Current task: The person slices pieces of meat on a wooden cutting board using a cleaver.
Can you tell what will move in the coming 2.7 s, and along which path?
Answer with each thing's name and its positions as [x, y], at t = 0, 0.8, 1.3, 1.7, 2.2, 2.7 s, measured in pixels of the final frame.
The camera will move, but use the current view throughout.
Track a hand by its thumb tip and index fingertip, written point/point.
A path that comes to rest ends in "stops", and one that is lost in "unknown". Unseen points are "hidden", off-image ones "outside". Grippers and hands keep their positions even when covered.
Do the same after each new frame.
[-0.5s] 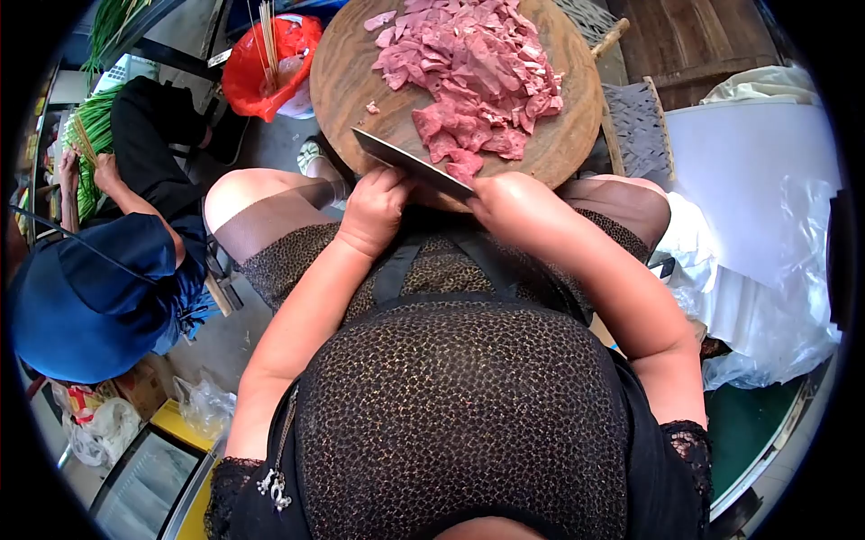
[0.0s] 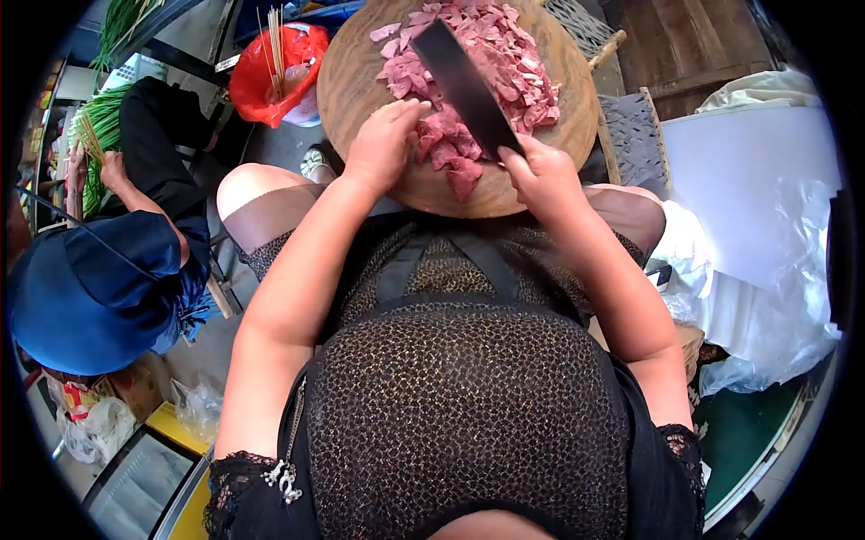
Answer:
dark steel cleaver: [466, 89] [432, 153] [379, 161] [457, 73] [457, 132] [431, 153]
piece of raw pink meat: [422, 135] [404, 176] [406, 166] [406, 128] [406, 128] hidden
small piece of raw pink meat: hidden hidden hidden [450, 157] [414, 179] [413, 173]
left hand: [409, 128]/[423, 106] [380, 168]/[376, 150] [399, 193]/[410, 179] [448, 169]/[444, 152] [408, 177]/[392, 165] [404, 181]/[403, 174]
right hand: [502, 152]/[497, 138] [488, 205]/[484, 195] [432, 189]/[436, 188] [501, 137]/[492, 122] [508, 194]/[499, 182] [486, 209]/[482, 199]

